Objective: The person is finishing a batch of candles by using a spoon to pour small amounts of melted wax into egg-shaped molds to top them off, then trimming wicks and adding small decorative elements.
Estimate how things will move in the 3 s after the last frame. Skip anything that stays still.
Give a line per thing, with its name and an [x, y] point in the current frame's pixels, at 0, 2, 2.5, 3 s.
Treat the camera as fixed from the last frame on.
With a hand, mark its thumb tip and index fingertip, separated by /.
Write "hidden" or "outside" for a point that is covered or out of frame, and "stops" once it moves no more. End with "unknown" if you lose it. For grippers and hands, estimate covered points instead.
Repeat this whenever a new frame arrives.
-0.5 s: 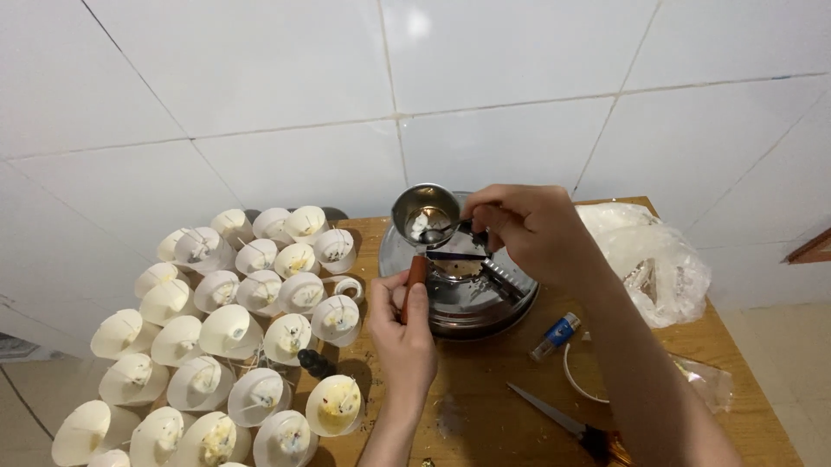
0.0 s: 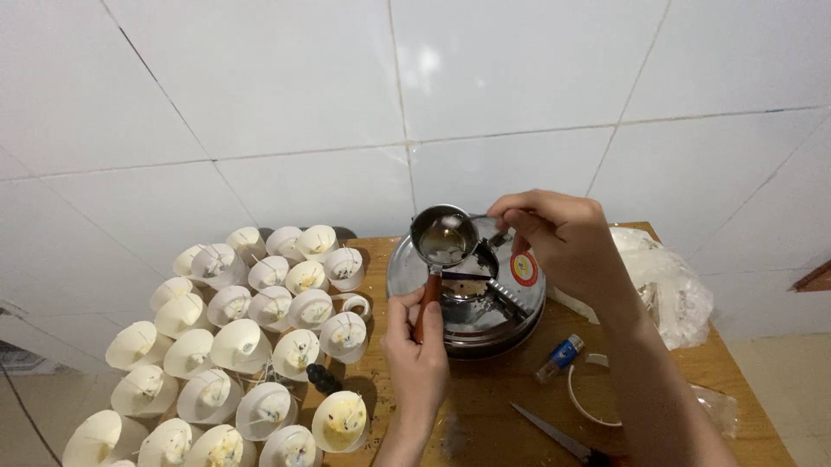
left hand: [434, 305]/[437, 307] [447, 317]/[443, 303] [450, 318]/[446, 304] [452, 312]/[449, 297]

